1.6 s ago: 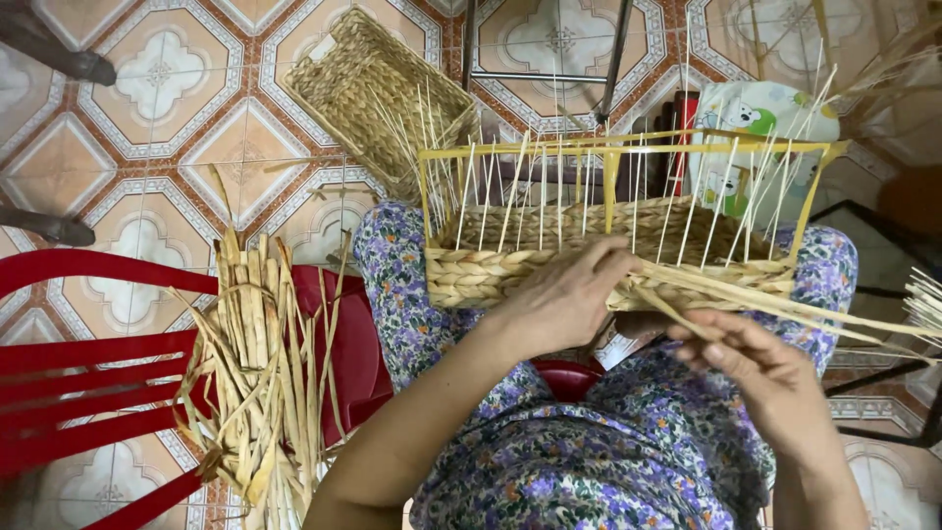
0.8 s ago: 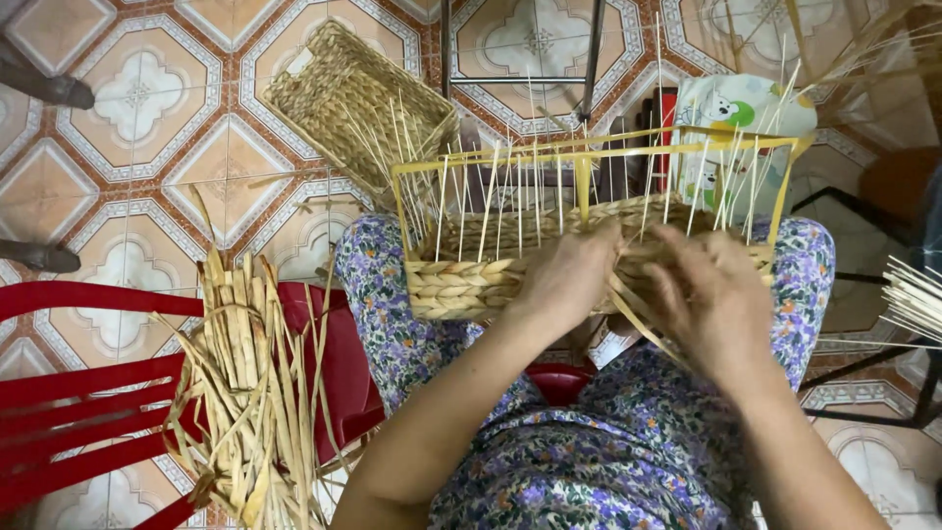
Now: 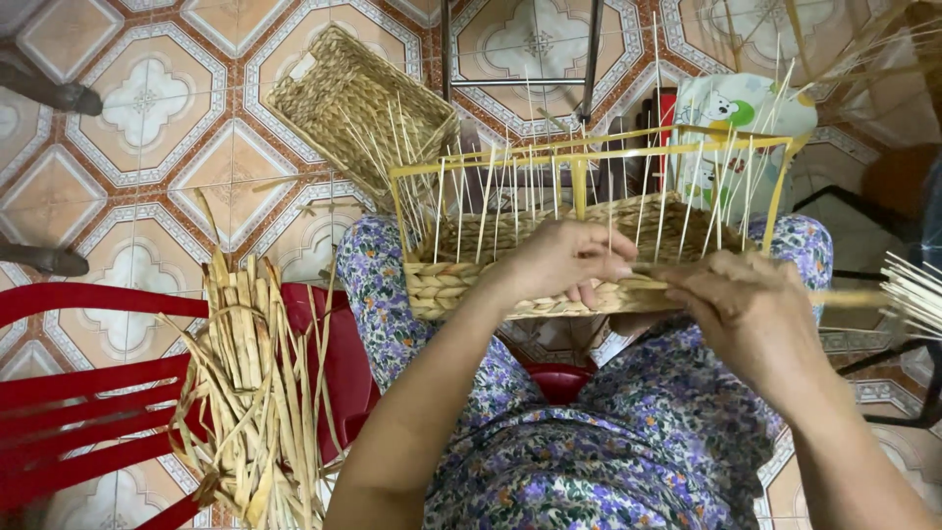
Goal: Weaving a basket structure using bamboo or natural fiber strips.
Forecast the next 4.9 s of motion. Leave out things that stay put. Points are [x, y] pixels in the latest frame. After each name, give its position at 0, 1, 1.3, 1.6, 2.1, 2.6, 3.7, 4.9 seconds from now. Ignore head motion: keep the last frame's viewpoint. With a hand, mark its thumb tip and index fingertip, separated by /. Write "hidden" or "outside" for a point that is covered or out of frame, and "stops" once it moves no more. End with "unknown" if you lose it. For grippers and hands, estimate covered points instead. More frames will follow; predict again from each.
left hand: [621, 258]/[624, 253] [633, 250]/[633, 240] [640, 260]/[652, 254] [627, 244]/[630, 238] [636, 247]/[631, 245] [625, 243]/[624, 227] [645, 260]/[659, 257] [281, 371]/[282, 368]
right hand: [665, 294]/[665, 284] [690, 277]/[678, 275] [699, 286]/[717, 248] [728, 285]/[746, 278] [728, 297]/[738, 278] [686, 330]/[723, 283] [688, 282]/[693, 253] unknown

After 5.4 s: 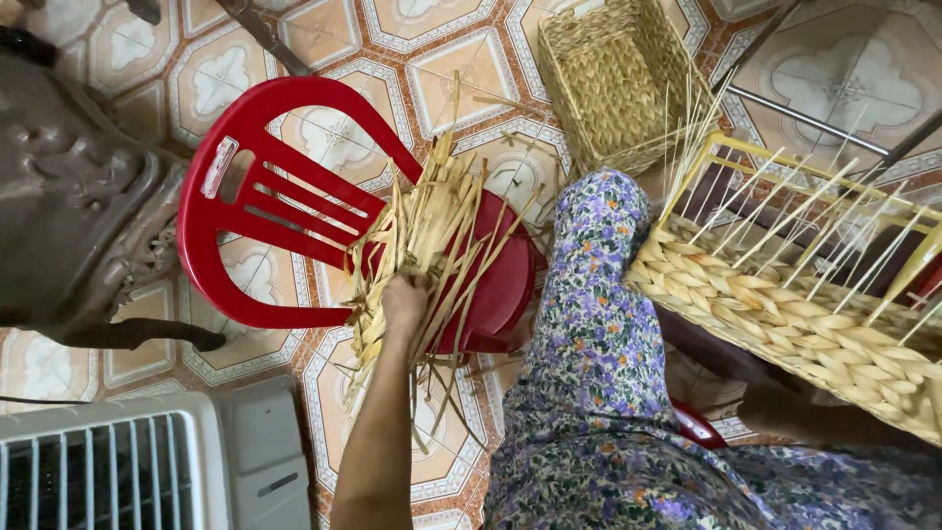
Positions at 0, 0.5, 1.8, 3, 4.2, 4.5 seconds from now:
partly woven basket with yellow frame: hidden hidden [902, 351] [903, 351] [887, 348] [869, 339]
dried water hyacinth strip: [409, 287] [478, 218] outside outside outside outside
left hand: [423, 278]/[420, 278] [465, 233]/[471, 227] outside outside outside outside

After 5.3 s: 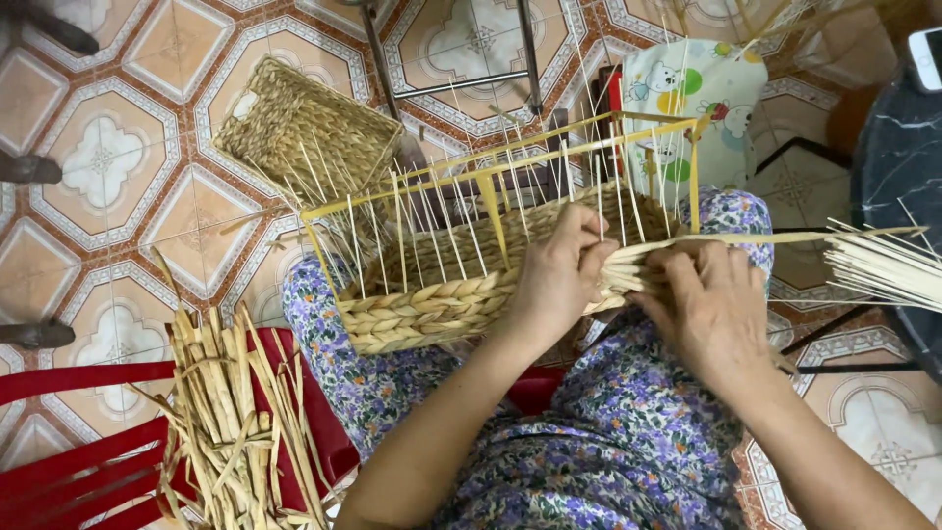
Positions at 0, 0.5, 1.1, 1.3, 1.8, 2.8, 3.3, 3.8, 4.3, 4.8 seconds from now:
dried water hyacinth strip: [655, 265] [719, 251] [742, 225] [744, 224] [787, 237] [702, 254] hidden hidden hidden hidden
left hand: [611, 244]/[598, 229] [618, 264]/[617, 264] [628, 271]/[625, 256] [625, 261]/[614, 259] [617, 262]/[609, 246] [620, 266]/[591, 237] [640, 253]/[636, 241] [637, 257]/[632, 248] [652, 252]/[657, 248] [643, 253]/[639, 217]
right hand: [638, 300]/[660, 262] [652, 293]/[658, 262] [661, 264]/[666, 254] [675, 264]/[684, 245] [663, 245]/[657, 238] [690, 295]/[704, 276] [697, 285]/[697, 266] [667, 244]/[663, 229] [719, 254]/[726, 228] [679, 301]/[705, 270]

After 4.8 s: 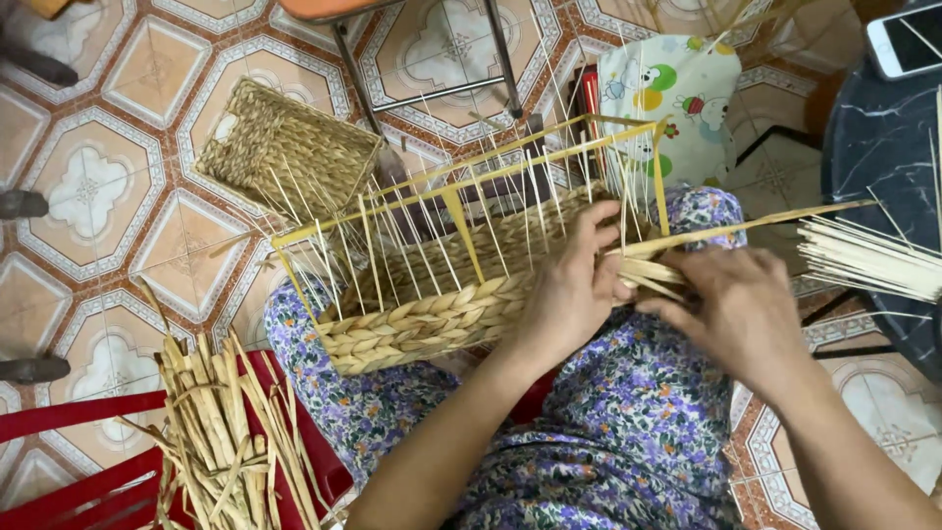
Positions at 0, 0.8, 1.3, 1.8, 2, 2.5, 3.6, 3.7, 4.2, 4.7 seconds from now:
left hand: [618, 255]/[612, 219] [638, 243]/[623, 249] [626, 249]/[619, 246] [636, 240]/[633, 240] [642, 249]/[647, 250] [631, 237]/[622, 211] [652, 226]/[652, 229] [653, 231]/[654, 234] [657, 232]/[658, 213] [661, 241]/[657, 222]
right hand: [659, 300]/[682, 267] [675, 281]/[681, 249] [681, 254]/[683, 238] [712, 229]/[702, 227] [700, 249]/[701, 233] [691, 249]/[693, 234] [663, 195]/[656, 178] [662, 196]/[658, 178] [744, 219]/[721, 218] [697, 236]/[688, 221]

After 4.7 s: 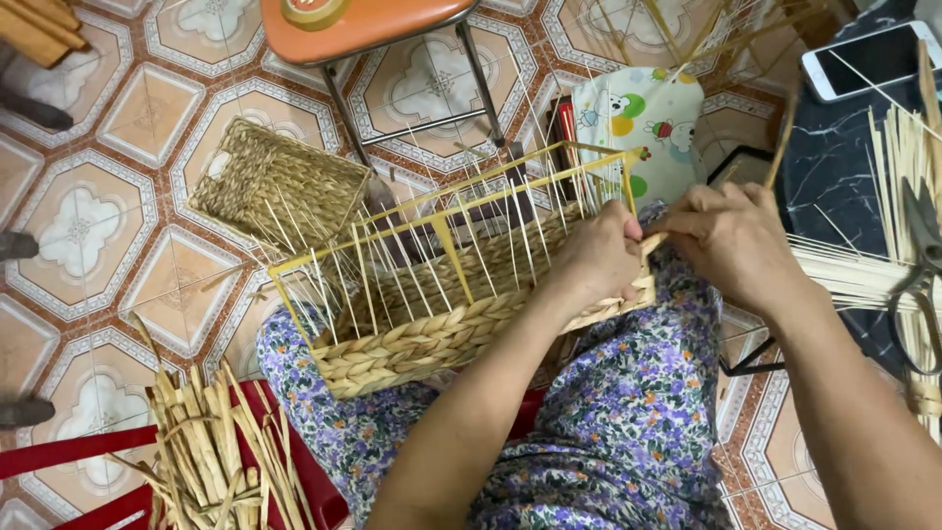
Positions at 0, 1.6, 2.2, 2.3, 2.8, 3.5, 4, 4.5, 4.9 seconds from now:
partly woven basket with yellow frame: [468, 280] [514, 337] [516, 361] [520, 350] [500, 351] [497, 351] [505, 349] [494, 360] [504, 348]
left hand: [637, 253]/[632, 235] [402, 413]/[390, 384] [409, 395]/[407, 380] [408, 389]/[412, 378] [412, 374]/[413, 368] [393, 377]/[395, 366] [422, 391]/[422, 383] [433, 388]/[446, 376] [389, 394]/[381, 369]
right hand: [670, 247]/[661, 234] [690, 333]/[676, 305] [544, 444]/[512, 421] [504, 399]/[473, 371] [455, 403]/[450, 401] [513, 456]/[456, 464] [463, 362]/[448, 320] [520, 384]/[518, 356] [565, 385]/[565, 350]

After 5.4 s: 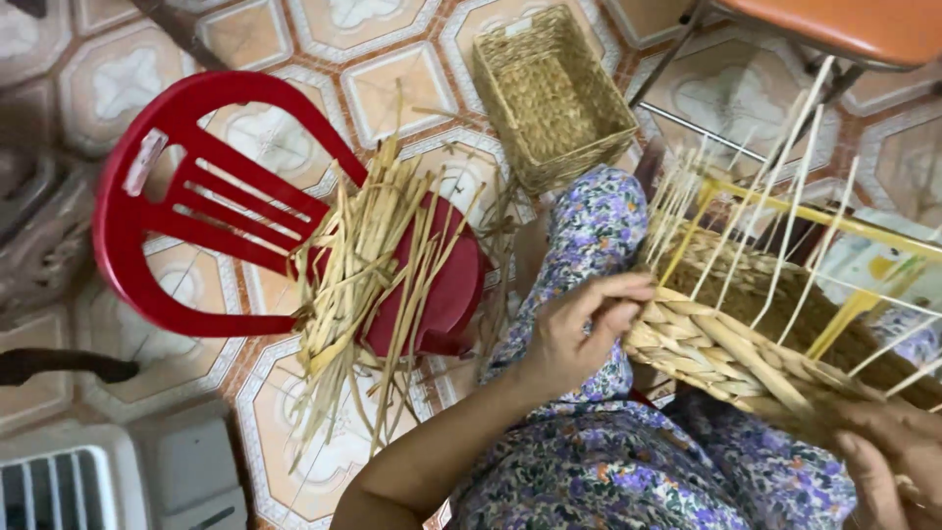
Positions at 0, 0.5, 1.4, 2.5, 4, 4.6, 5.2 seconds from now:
partly woven basket with yellow frame: [824, 331] [782, 320] [811, 345] [825, 352] [815, 362] stops
dried water hyacinth strip: hidden [394, 287] [728, 440] [910, 457] [932, 525] [827, 460] outside
left hand: [636, 314]/[643, 278] [407, 276]/[398, 276] [641, 428]/[642, 439] [697, 341]/[689, 337] [713, 336]/[716, 332] [735, 346]/[747, 346] [753, 347]/[750, 312]
right hand: [834, 424]/[827, 401] [800, 402]/[796, 392] [811, 480]/[816, 402] [755, 358]/[761, 350] [757, 340]/[758, 327] [832, 429]/[864, 414] [787, 422]/[831, 394]

